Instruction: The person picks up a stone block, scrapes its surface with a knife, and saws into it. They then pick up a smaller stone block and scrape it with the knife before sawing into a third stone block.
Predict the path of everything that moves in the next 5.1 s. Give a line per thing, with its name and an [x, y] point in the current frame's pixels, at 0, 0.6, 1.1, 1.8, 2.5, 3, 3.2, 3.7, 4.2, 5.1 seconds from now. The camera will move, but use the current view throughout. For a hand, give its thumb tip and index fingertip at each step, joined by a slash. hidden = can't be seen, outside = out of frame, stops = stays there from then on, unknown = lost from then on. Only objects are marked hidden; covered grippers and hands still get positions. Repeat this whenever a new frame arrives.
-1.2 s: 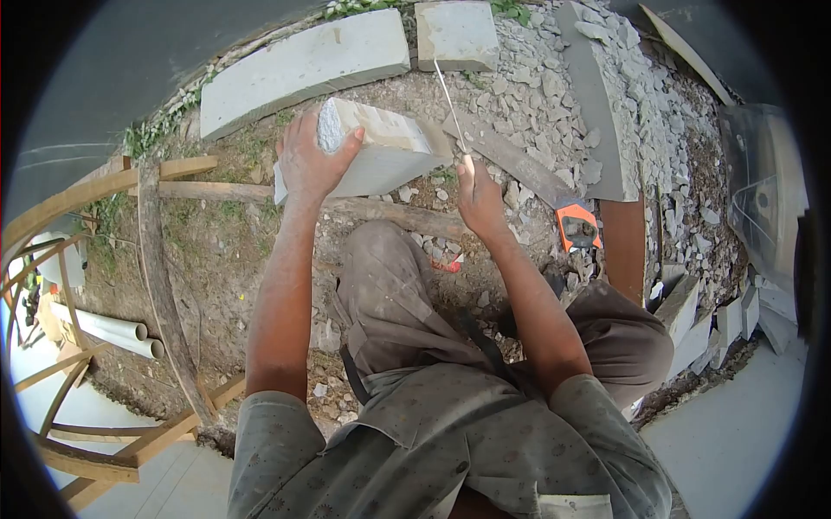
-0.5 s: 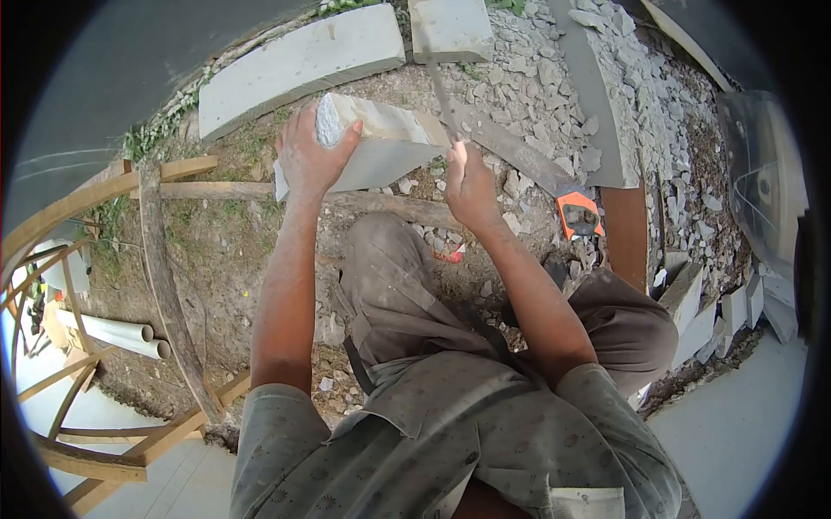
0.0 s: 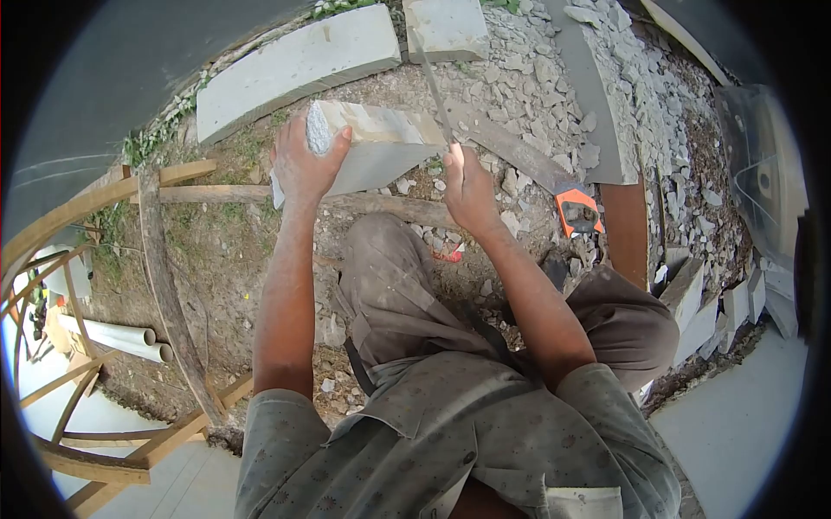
mortar-stained stone block: [366, 145] [366, 155] [407, 200] [374, 129] [398, 141] [392, 144] [394, 144] [382, 144] [387, 144] [391, 142]
long knife with pale handle: [438, 101] [426, 130] [446, 137] [469, 64] [470, 101] [466, 94] [498, 78] [501, 70] [446, 99] [449, 87]
left hand: [344, 132]/[309, 110] [332, 157]/[297, 138] [418, 242]/[392, 210] [326, 146]/[318, 138] [409, 159]/[380, 103] [401, 166]/[368, 114] [397, 174]/[367, 122] [401, 160]/[375, 104] [408, 162]/[373, 110] [408, 157]/[378, 107]
right hand: [444, 165]/[447, 167] [447, 178]/[455, 179] [432, 158]/[445, 163] [439, 151]/[463, 144] [472, 165]/[477, 150] [477, 164]/[467, 153] [489, 161]/[476, 155] [507, 152]/[511, 131] [462, 154]/[464, 149] [461, 147]/[467, 145]

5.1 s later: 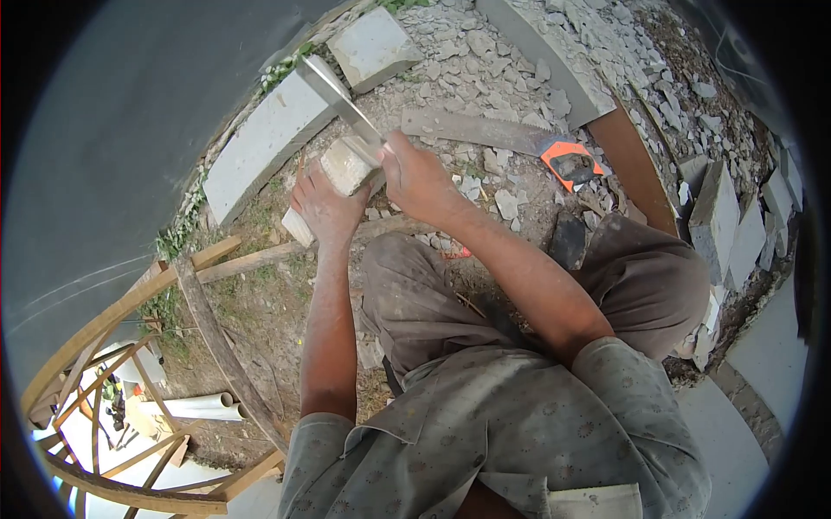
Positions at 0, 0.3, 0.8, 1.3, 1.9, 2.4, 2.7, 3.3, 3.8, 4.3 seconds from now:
mortar-stained stone block: [343, 175] [344, 174] [348, 172] [351, 172] [350, 174] [342, 171] [342, 172] [320, 177] [249, 195] [236, 158]
long knife with pale handle: [351, 114] [351, 97] [362, 101] [369, 104] [369, 137] [350, 106] [356, 107] [440, 171] [452, 186] [452, 188]
left hand: [365, 181]/[318, 153] [366, 189]/[317, 162] [366, 189]/[319, 161] [367, 186]/[319, 157] [366, 187]/[320, 160] [365, 185]/[317, 156] [366, 191]/[320, 162] [331, 196]/[284, 168] [227, 218]/[221, 219] [201, 178]/[211, 182]
right hand: [384, 157]/[392, 152] [380, 154]/[390, 140] [391, 154]/[400, 145] [396, 160]/[404, 153] [405, 179]/[410, 173] [390, 160]/[389, 150] [389, 162]/[388, 156] [454, 199]/[457, 195] [472, 218]/[475, 207] [471, 218]/[476, 209]

